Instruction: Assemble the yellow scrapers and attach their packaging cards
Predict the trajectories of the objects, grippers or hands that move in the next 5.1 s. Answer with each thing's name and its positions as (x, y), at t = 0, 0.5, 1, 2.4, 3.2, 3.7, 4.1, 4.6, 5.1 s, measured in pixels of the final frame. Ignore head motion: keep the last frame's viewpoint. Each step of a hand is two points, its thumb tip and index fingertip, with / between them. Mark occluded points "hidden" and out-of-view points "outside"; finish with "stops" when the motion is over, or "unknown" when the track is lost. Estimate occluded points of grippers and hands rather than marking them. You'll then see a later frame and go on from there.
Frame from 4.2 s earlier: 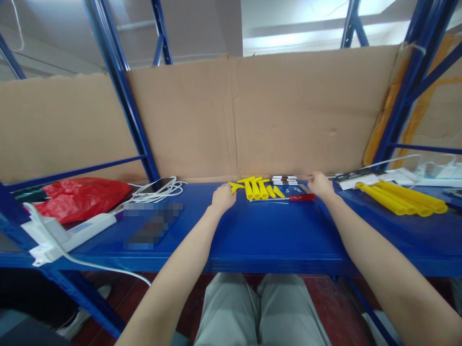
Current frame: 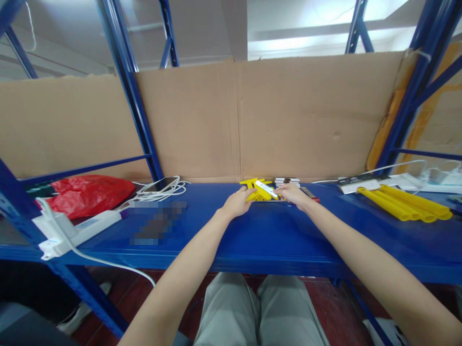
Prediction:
metal scraper blade: (266, 188) (265, 189) (266, 187) (261, 189) (265, 192) (266, 193) (263, 195) stops
right hand: (274, 192)/(275, 196) (271, 194)/(273, 199) (271, 191)/(271, 192) (266, 197)/(267, 201) (263, 199)/(271, 203) (266, 199)/(272, 203) (294, 187)/(292, 191) (285, 191)/(286, 195) (282, 196)/(282, 194)

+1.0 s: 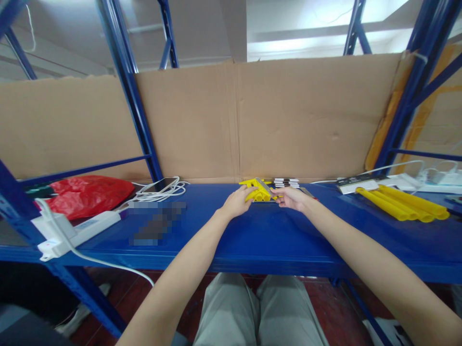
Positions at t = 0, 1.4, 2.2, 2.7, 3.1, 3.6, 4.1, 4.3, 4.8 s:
metal scraper blade: (266, 187) (261, 189) (264, 192) (265, 193) (263, 196) stops
right hand: (270, 192)/(270, 193) (265, 198)/(266, 202) (262, 200)/(270, 203) (265, 199)/(271, 203) (293, 187)/(291, 191) (284, 191)/(285, 196) (281, 197)/(282, 194) (281, 194)/(283, 193) (288, 183)/(287, 184)

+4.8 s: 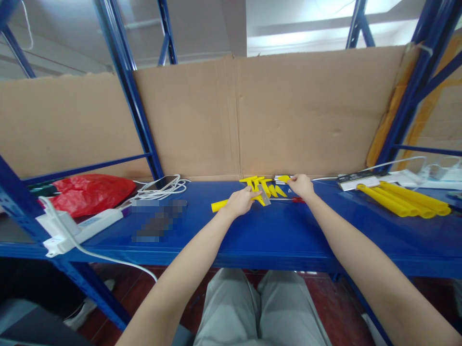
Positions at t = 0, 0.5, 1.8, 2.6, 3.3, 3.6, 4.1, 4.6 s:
small yellow clamp plate: (284, 179) (284, 177) (266, 187) (263, 196) stops
right hand: (289, 180)/(288, 181) (282, 172)/(280, 173) (267, 186)/(270, 188) (261, 192)/(271, 193) (258, 193)/(270, 193) (263, 190)/(272, 191) (263, 198)/(274, 197) (301, 188)/(298, 191)

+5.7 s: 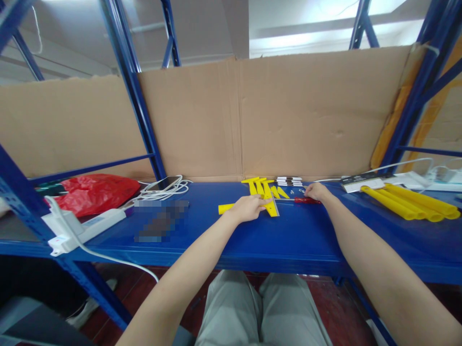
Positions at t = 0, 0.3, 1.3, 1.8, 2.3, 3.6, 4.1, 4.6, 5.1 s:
right hand: (304, 195)/(303, 196) (302, 195)/(304, 198) (270, 194)/(271, 198) (290, 189)/(289, 193) (297, 189)/(296, 189) (278, 191)/(276, 193) (273, 196)/(270, 199) stops

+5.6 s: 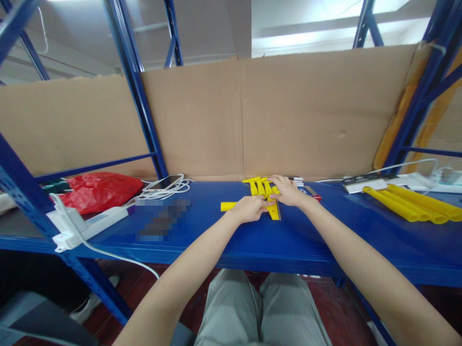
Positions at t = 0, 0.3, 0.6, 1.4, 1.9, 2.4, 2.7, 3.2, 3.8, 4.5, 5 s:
yellow T-shaped scraper handle: (247, 207) (247, 207) (245, 202) (238, 201) (238, 198) (245, 210) stops
metal scraper blade: (278, 209) (279, 207) (274, 195) (252, 180) (237, 169) (255, 182) (257, 186) (257, 186) (257, 185) stops
small yellow clamp plate: (274, 209) (275, 208) (271, 197) (251, 183) (237, 174) (253, 186) (255, 190) (255, 190) (255, 189) stops
left hand: (267, 209)/(274, 204) (268, 208)/(275, 202) (263, 200)/(268, 194) (257, 195)/(262, 186) (244, 175)/(241, 178) (259, 193)/(258, 192) (262, 196)/(258, 196) (260, 196)/(258, 196) (262, 194)/(259, 194) stops
right hand: (273, 194)/(266, 181) (274, 189)/(270, 178) (271, 191)/(269, 191) (269, 185)/(270, 190) (303, 191)/(301, 192) (300, 193)/(303, 193) (303, 193)/(301, 192) (299, 195)/(299, 192) (266, 189)/(267, 194) (265, 188)/(266, 191) (263, 189)/(262, 190)

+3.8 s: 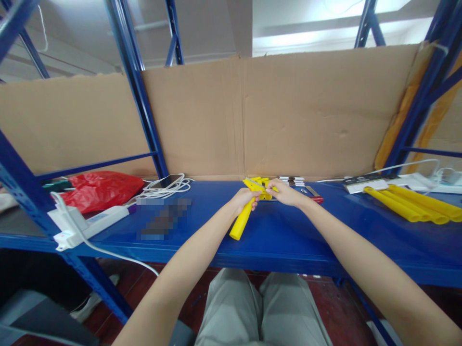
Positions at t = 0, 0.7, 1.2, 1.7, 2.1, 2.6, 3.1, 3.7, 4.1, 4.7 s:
yellow T-shaped scraper handle: (245, 210) (245, 209) (245, 209) (245, 208) (240, 203) (232, 203) stops
metal scraper blade: (258, 185) (258, 182) (259, 181) (260, 180) (246, 174) hidden hidden hidden hidden hidden
small yellow clamp plate: (256, 188) (256, 186) (256, 185) (257, 184) (245, 179) (238, 184) stops
red-handled screwdriver: (301, 201) (301, 201) (301, 201) (301, 201) (301, 201) (298, 200) (293, 200) (289, 196) stops
left hand: (262, 193)/(260, 194) (263, 192)/(260, 194) (262, 191)/(260, 193) (264, 190)/(259, 194) (250, 182)/(249, 184) (241, 190)/(240, 191) (243, 196)/(242, 197) stops
right hand: (266, 189)/(268, 193) (266, 188)/(267, 191) (263, 189)/(262, 190) (262, 189)/(265, 190) (282, 182)/(282, 183) (299, 206)/(303, 204) (292, 207)/(294, 203) (288, 201)/(290, 199) (288, 201)/(290, 199) (289, 197)/(289, 194)

